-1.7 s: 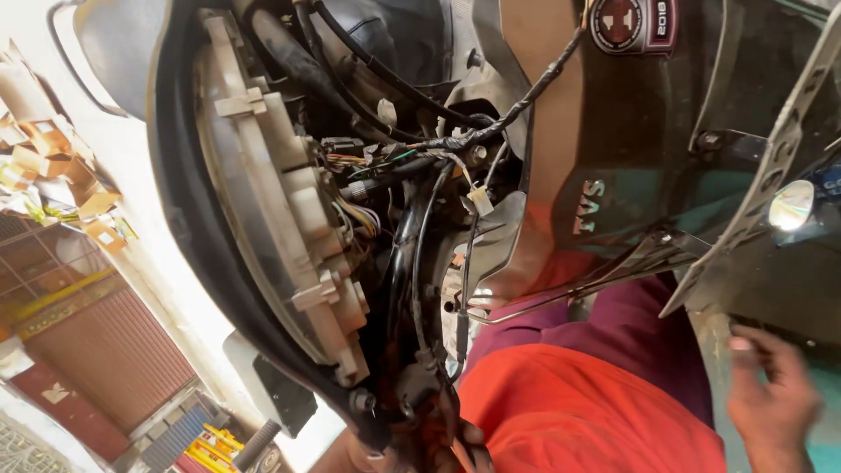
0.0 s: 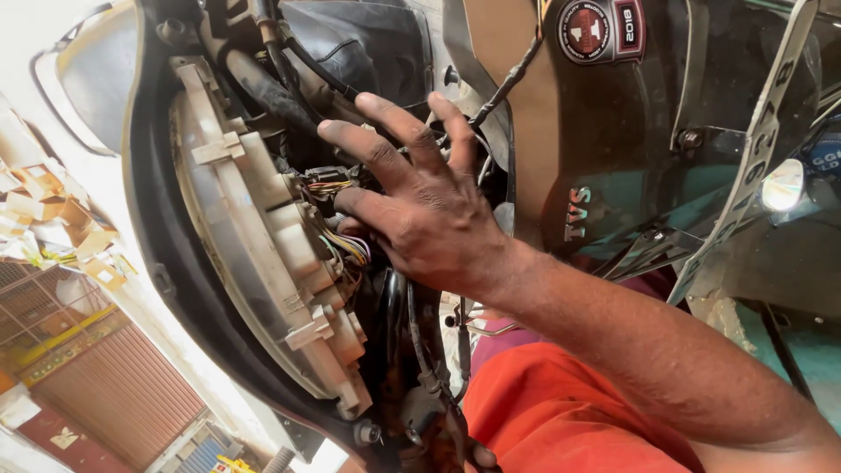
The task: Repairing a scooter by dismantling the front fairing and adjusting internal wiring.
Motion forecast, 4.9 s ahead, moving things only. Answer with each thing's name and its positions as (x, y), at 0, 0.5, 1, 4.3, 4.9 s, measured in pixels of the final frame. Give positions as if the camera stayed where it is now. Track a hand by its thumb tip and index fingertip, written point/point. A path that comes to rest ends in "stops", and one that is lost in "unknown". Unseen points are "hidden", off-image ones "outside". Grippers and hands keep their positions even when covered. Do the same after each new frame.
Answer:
scooter handlebar with instrument cluster: hidden hidden hidden (290, 301) (338, 268)
right hand: (336, 224)/(350, 206) (349, 205)/(343, 194) (367, 206)/(346, 211) outside/(742, 463) (468, 373)/(451, 365)

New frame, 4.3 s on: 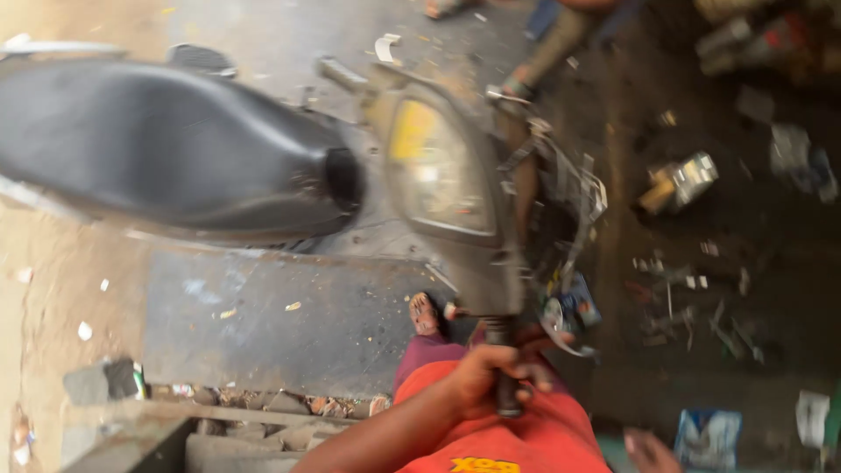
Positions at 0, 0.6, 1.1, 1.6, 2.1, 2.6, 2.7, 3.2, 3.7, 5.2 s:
scooter handlebar with instrument cluster: (440, 177) (430, 195) (408, 219) (404, 227) (407, 223) (389, 227) (383, 224) (379, 222) (387, 219) (387, 213)
black speedometer cable with metal nut: hidden (571, 166) (533, 180) (527, 190) (540, 191) (531, 190) (530, 187) (531, 185) (521, 189) hidden
left hand: (514, 367)/(555, 331) (475, 339)/(457, 329) (466, 342)/(460, 326) (469, 344)/(458, 333) (465, 348)/(458, 337) (459, 349)/(449, 334) (455, 351)/(446, 342) stops
right hand: (628, 446)/(626, 433) (601, 192)/(604, 177) (529, 196)/(530, 176) (523, 194)/(525, 183) (540, 200)/(537, 185) (525, 209)/(529, 182) (522, 204)/(531, 181) (523, 203)/(534, 177) (514, 208)/(524, 184) (508, 198)/(524, 192)

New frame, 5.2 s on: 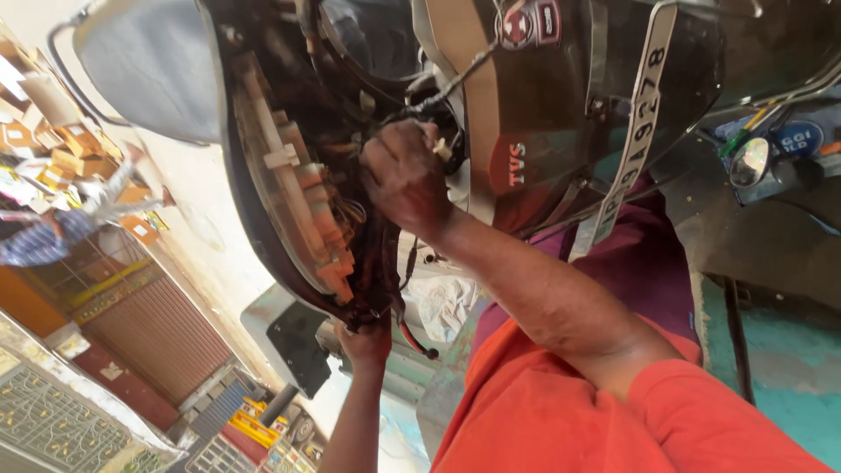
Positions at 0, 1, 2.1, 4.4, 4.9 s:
scooter handlebar with instrument cluster: (294, 188) (268, 227) (349, 180) hidden hidden
black speedometer cable with metal nut: hidden (376, 169) (408, 158) (411, 125) (410, 122)
left hand: (388, 305)/(377, 296) (378, 299)/(390, 280) (405, 236)/(357, 200) unknown
right hand: (368, 168)/(372, 164) (408, 190)/(393, 164) (427, 176)/(423, 162) (451, 143)/(434, 113) (443, 135)/(427, 112)

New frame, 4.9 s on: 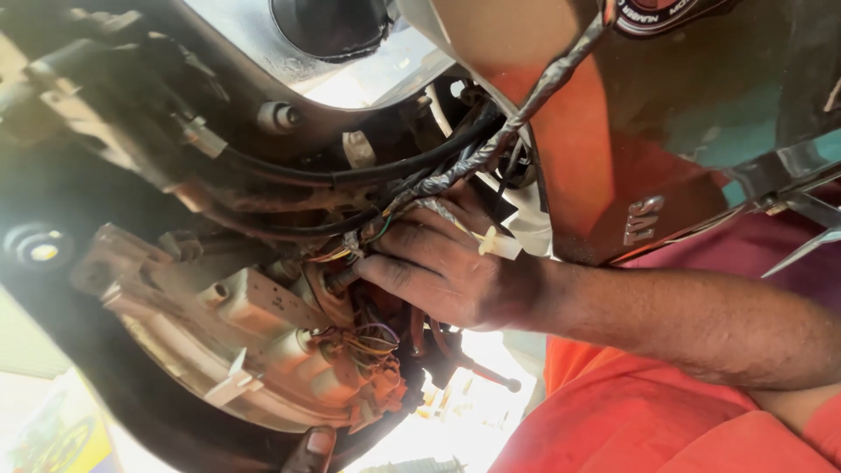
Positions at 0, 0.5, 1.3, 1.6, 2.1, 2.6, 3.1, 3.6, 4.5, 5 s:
scooter handlebar with instrument cluster: hidden hidden (343, 287) (346, 297) (353, 302) (353, 308) (353, 321) (342, 322) (350, 324) (359, 321)
black speedometer cable with metal nut: (343, 279) (365, 272) (423, 266) (479, 268) (474, 295) (462, 333) (447, 297) (445, 286) (427, 299) (432, 296)
right hand: (398, 284)/(369, 258) (416, 262)/(383, 251) (445, 269)/(445, 244) (491, 256)/(478, 236) (482, 298)/(484, 282) (459, 339)/(465, 315) (459, 303)/(457, 284) (479, 286)/(459, 274) (467, 295)/(445, 287) (453, 294)/(441, 275)

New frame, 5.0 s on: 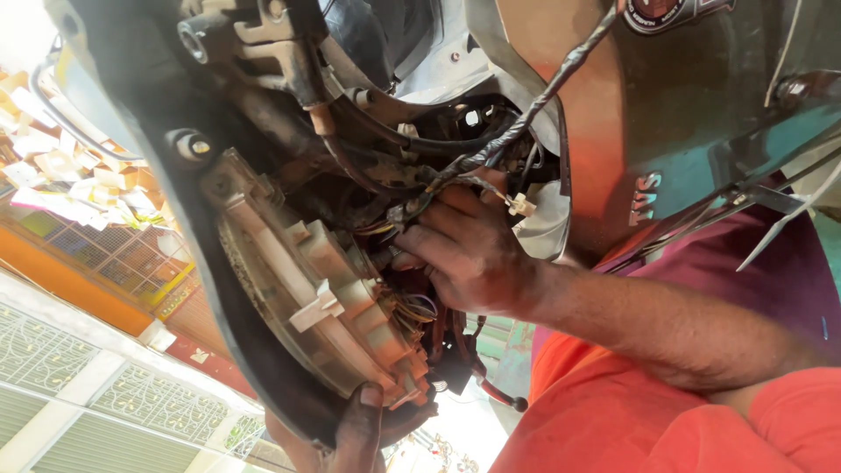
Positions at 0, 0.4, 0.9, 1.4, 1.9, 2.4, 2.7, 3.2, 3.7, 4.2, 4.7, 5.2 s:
scooter handlebar with instrument cluster: (319, 286) (319, 281) (321, 286) (317, 276) (313, 278) (317, 280) (308, 283) (300, 282) (301, 283) (292, 286) (272, 323) (340, 228)
black speedometer cable with metal nut: (388, 256) (382, 254) (386, 255) (389, 249) (386, 249) (386, 252) (379, 254) (373, 253) (374, 257) (368, 256) (351, 269) hidden
left hand: (373, 383)/(280, 303) (372, 376)/(278, 299) (368, 381)/(269, 297) (365, 388)/(273, 298) (357, 386)/(275, 301) (359, 384)/(275, 301) (352, 385)/(269, 298) (339, 392)/(264, 300) (339, 389)/(260, 299) (330, 394)/(254, 301) (308, 419)/(230, 303) (370, 387)/(436, 376)
right hand: (408, 253)/(394, 233) (401, 256)/(397, 236) (401, 257)/(386, 233) (402, 255)/(398, 231) (400, 256)/(404, 231) (399, 259)/(393, 229) (399, 265)/(397, 239) (393, 258)/(385, 245) (396, 264)/(385, 240) (391, 261)/(377, 236) (381, 281)/(356, 257) (769, 394)/(771, 378)

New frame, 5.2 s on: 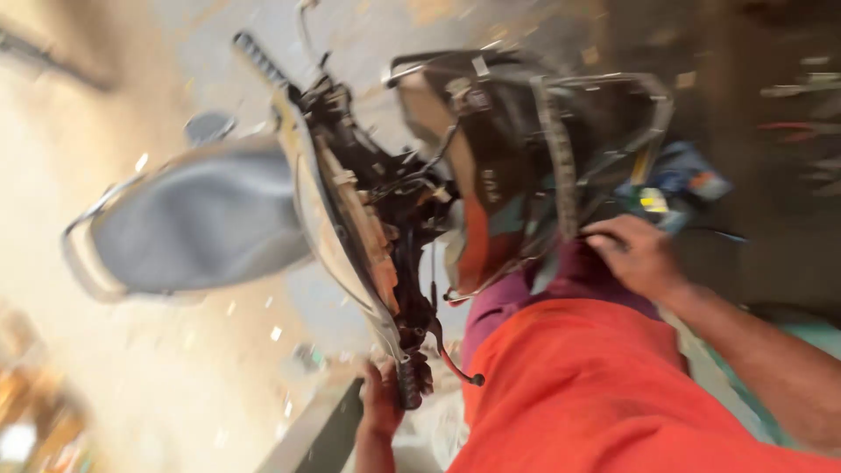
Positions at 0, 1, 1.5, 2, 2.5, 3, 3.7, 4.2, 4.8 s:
scooter handlebar with instrument cluster: (352, 230) (313, 230) (316, 243) (318, 240) (328, 238) (334, 237) (328, 234) (321, 215) (377, 215)
left hand: (368, 361)/(419, 356) (444, 329)/(432, 347) (449, 345)/(432, 371) (452, 349)/(443, 363) (464, 354)/(450, 366) (469, 356)/(455, 369) (474, 354)/(463, 375) (454, 336)/(439, 357) (515, 352)/(505, 367)
right hand: (589, 240)/(585, 230) (751, 384)/(756, 375) (735, 376)/(740, 367) (718, 372)/(722, 362) (721, 374)/(724, 366) (718, 373)/(721, 365) (716, 374)/(717, 369) (718, 413)/(714, 405) (751, 245)/(746, 241)

